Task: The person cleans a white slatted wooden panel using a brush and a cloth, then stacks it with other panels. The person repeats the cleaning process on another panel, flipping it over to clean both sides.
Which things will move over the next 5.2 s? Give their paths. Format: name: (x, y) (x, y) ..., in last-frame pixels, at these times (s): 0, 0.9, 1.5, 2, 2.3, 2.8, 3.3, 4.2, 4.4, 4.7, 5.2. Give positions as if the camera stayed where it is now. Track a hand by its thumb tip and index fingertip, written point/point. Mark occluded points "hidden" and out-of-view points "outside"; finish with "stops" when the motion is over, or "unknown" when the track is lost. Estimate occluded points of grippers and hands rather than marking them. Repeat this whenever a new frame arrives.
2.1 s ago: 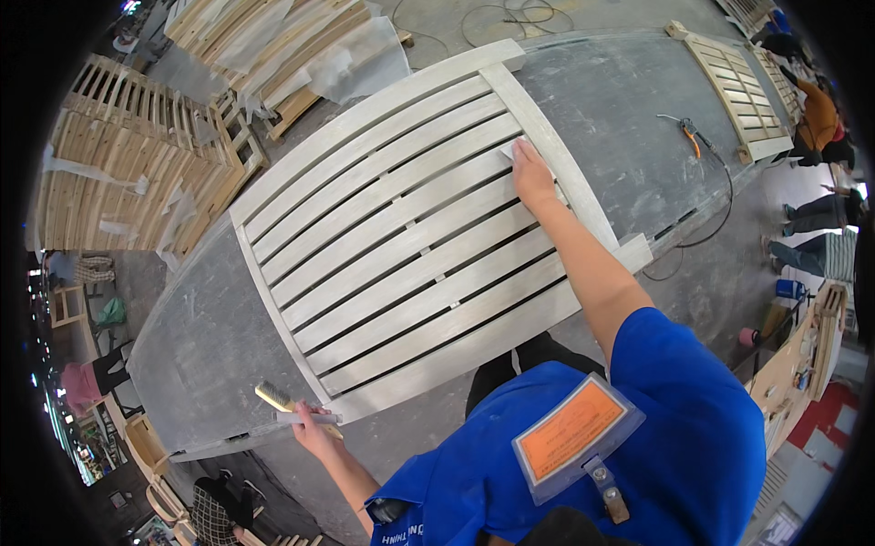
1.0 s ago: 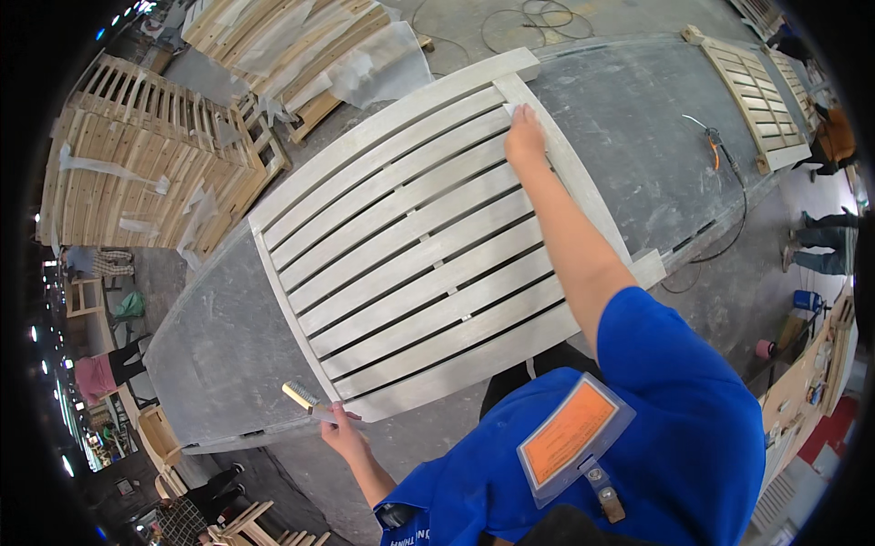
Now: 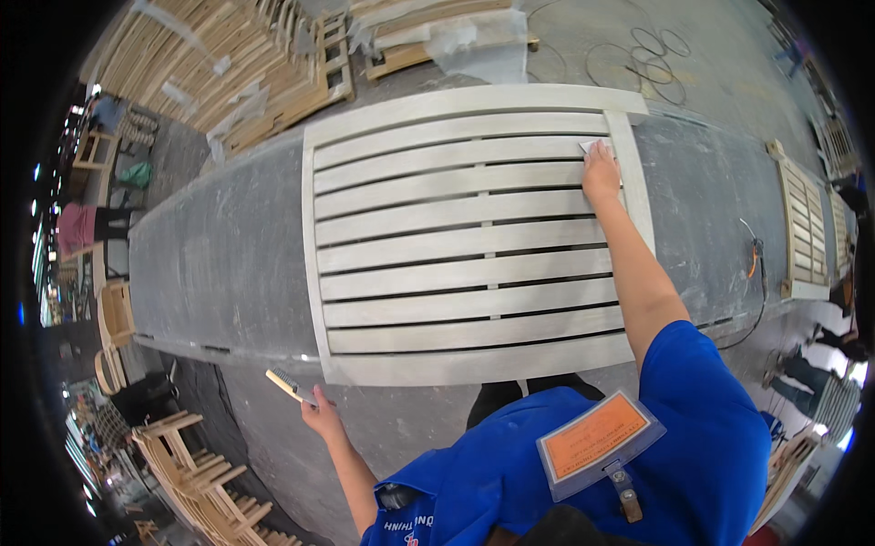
wooden-handled wire brush: (290, 390) (324, 369) (323, 369) (321, 369) (321, 371) (319, 369) (319, 370) (528, 262) (636, 253) (695, 255) (691, 260)
white sandpaper sheet: (591, 147) (324, 184) (373, 176) (370, 177) (358, 176) (442, 157) (374, 222) (567, 292) (662, 289) (708, 281) (715, 276)
narrow folded sandpaper strip: (314, 400) (345, 380) (346, 381) (344, 380) (344, 380) (344, 381) (341, 380) (539, 294) (642, 282) (698, 272) (707, 274)
left hand: (316, 386)/(319, 390) (342, 369)/(348, 370) (344, 369)/(350, 370) (341, 370)/(347, 370) (341, 369)/(347, 370) (341, 370)/(346, 370) (337, 367)/(343, 367) (541, 281)/(546, 274) (648, 275)/(642, 259) (701, 273)/(695, 260) (678, 277)/(677, 260)
right hand: (582, 155)/(587, 142) (333, 193)/(323, 183) (379, 185)/(367, 172) (374, 184)/(365, 166) (368, 183)/(357, 168) (445, 169)/(437, 148) (374, 227)/(365, 210) (559, 304)/(557, 285) (648, 306)/(652, 282) (697, 290)/(702, 276) (713, 271)/(718, 269)

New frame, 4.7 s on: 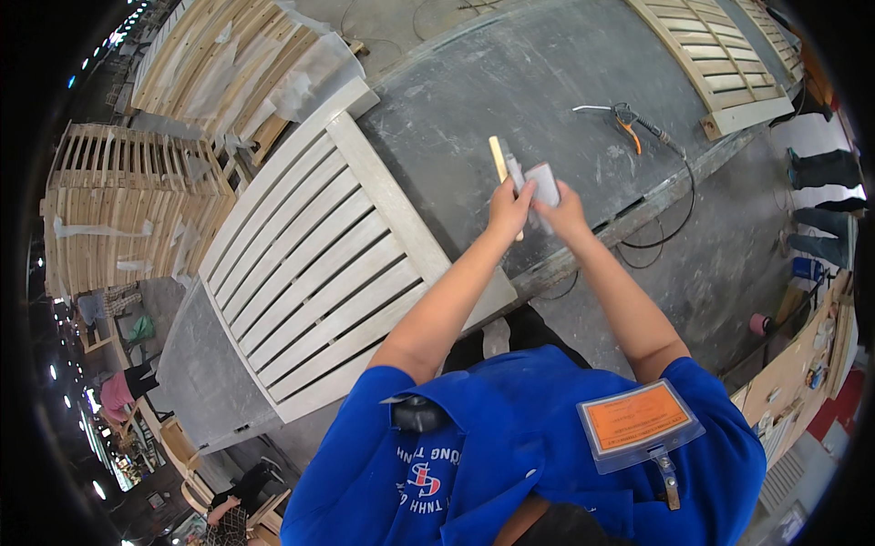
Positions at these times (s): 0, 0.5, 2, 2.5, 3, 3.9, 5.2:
wooden-handled wire brush: (503, 171) (502, 179) (327, 244) (364, 205) (348, 271) (522, 157) (522, 157)
white sandpaper sheet: (543, 186) (588, 164) stops
narrow folded sandpaper strip: (521, 184) (547, 173) stops
air blow gun with orange trigger: (626, 119) (626, 119) (626, 119) (626, 119) (626, 119) (652, 125) (603, 98)
left hand: (526, 183)/(519, 171) (504, 203)/(493, 187) (353, 250)/(340, 230) (370, 227)/(358, 208) (360, 290)/(349, 277) (507, 239)/(494, 211) (309, 395)/(318, 387)
right hand: (534, 203)/(540, 182) (581, 161)/(594, 153) (461, 290)/(463, 270) (461, 295)/(461, 274) (601, 196)/(618, 175) (653, 168)/(668, 158) (517, 248)/(509, 221)

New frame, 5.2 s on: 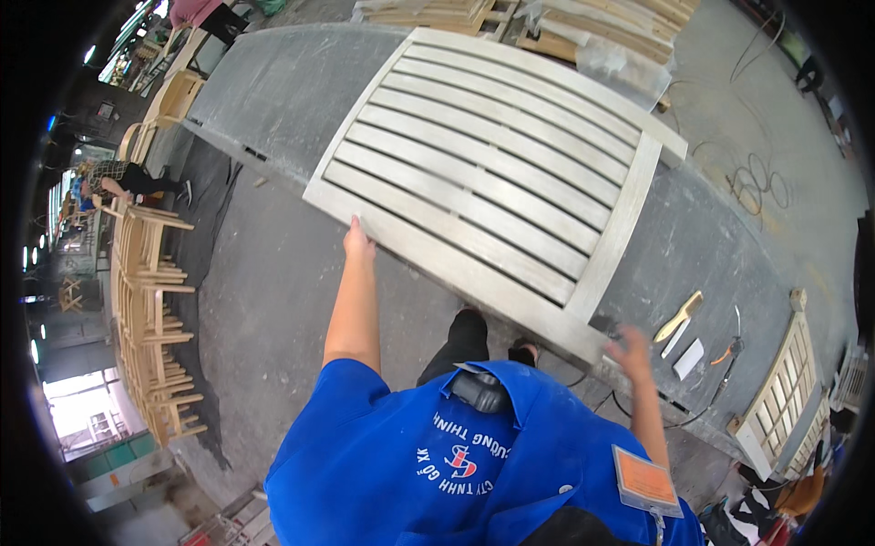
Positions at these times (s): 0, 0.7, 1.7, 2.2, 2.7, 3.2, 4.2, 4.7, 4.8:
white slatted wooden panel: (479, 171) (486, 128) (675, 42) (602, 95) (175, 379) (229, 544) outside outside outside
left hand: (353, 215)/(361, 219) (310, 181)/(310, 181) (190, 103)/(219, 49) (165, 279)/(172, 192) outside/(163, 538) outside outside outside outside
right hand: (614, 346)/(628, 328) (602, 368)/(617, 333) unknown

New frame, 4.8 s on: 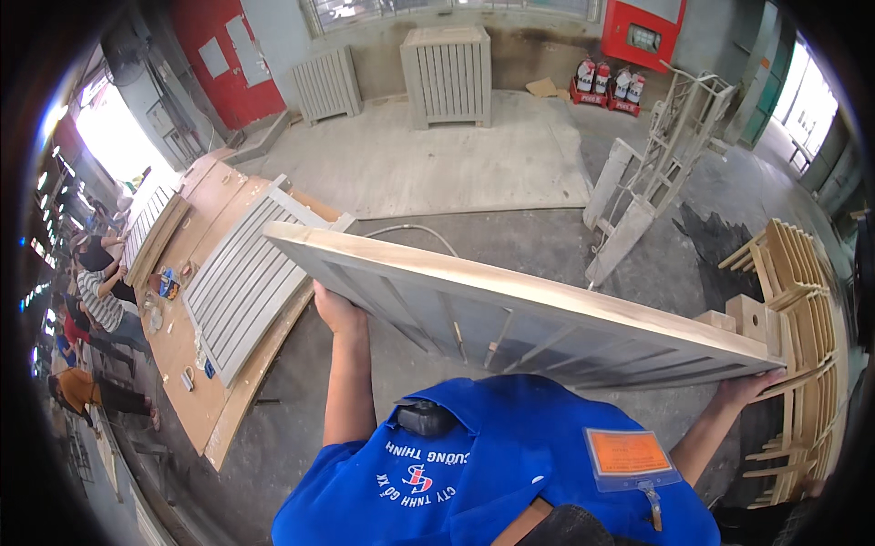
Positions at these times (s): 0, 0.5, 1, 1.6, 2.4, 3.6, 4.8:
white slatted wooden panel: (506, 325) (455, 152) (448, 93) (469, 85) (472, 92) (448, 66) (438, 78)
left hand: (317, 271)/(328, 256) (326, 168)/(333, 162) (353, 107)/(360, 105) (402, 83)/(407, 85) (442, 97)/(446, 100) (452, 54)/(443, 54) (397, 62)/(396, 64)
right hand: (786, 373)/(779, 340) (686, 157)/(697, 153) (624, 94)/(633, 97) (570, 90)/(574, 99) (511, 72)/(532, 89) (443, 64)/(457, 60) (500, 103)/(499, 113)

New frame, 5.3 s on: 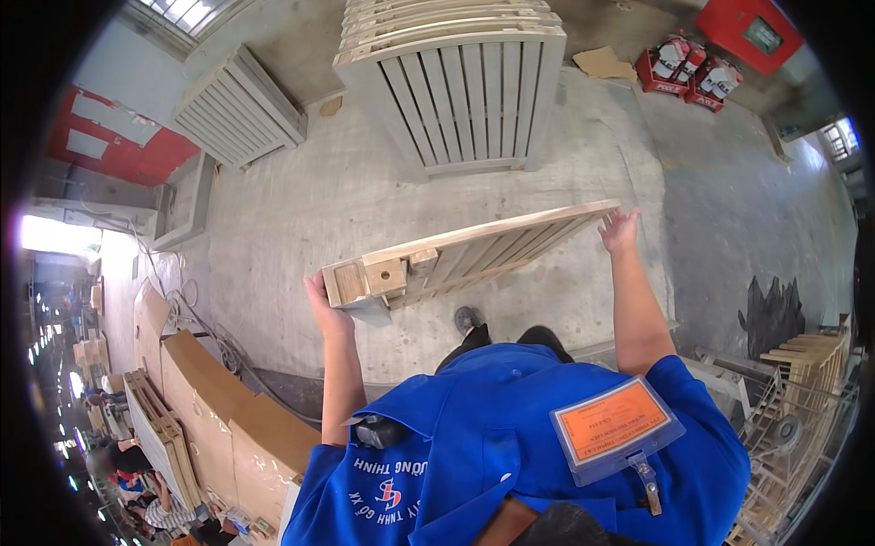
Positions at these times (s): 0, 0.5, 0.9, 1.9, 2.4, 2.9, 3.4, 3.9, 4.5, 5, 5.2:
white slatted wooden panel: (465, 257) (456, 209) (468, 164) (453, 137) (453, 135) (460, 133) (451, 117) (449, 109) (460, 104) stops
left hand: (302, 282)/(329, 264) (253, 214)/(274, 207) (267, 155)/(306, 140) (309, 108)/(334, 106) (310, 105)/(336, 103) (314, 103)/(337, 102) (319, 91)/(330, 102) (353, 93)/(337, 93) (329, 116)/(323, 129) (511, 327)/(512, 342) (532, 338)/(533, 345)
right hand: (638, 208)/(615, 207) (610, 131)/(606, 136) (609, 99)/(612, 107) (562, 67)/(562, 70) (567, 59)/(565, 64) (570, 65)/(567, 70) (547, 68)/(552, 80) (512, 60)/(510, 73) (514, 56)/(515, 74) (545, 141)/(551, 137) (538, 141)/(541, 132)

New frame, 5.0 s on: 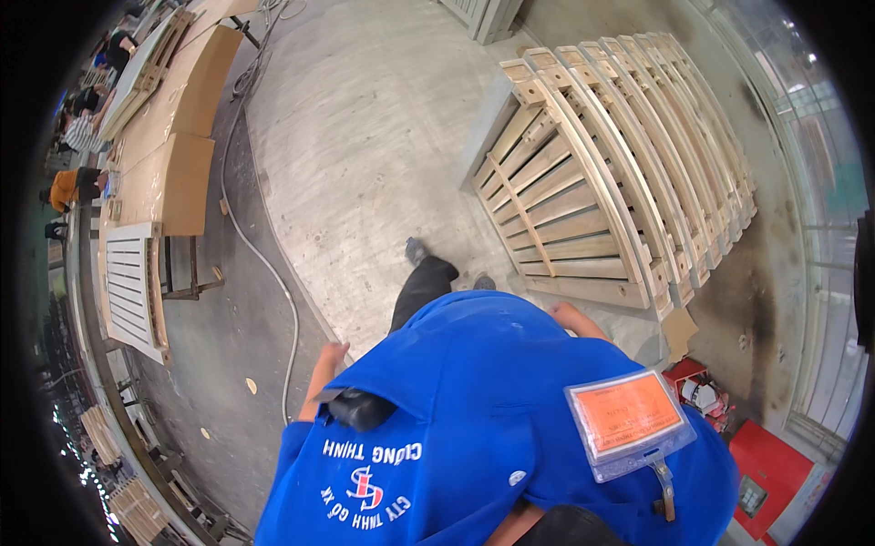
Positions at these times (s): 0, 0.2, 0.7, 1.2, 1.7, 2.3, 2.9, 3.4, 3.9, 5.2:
left hand: (350, 341)/(342, 345) (352, 361)/(350, 363) (298, 378)/(301, 378) (263, 338)/(265, 334) (246, 327)/(246, 337) (303, 376)/(306, 380) (264, 407)/(269, 401) (228, 415)/(235, 417) (234, 447)/(240, 449) (177, 433)/(181, 434)
right hand: (537, 315)/(549, 318) (535, 308)/(550, 305) (397, 280)/(412, 275) (468, 345)/(483, 342) (408, 342)/(423, 343) (356, 179)/(364, 169) (234, 321)/(237, 315) (206, 311)/(210, 303) (136, 397)/(137, 401) (73, 431)/(74, 436)

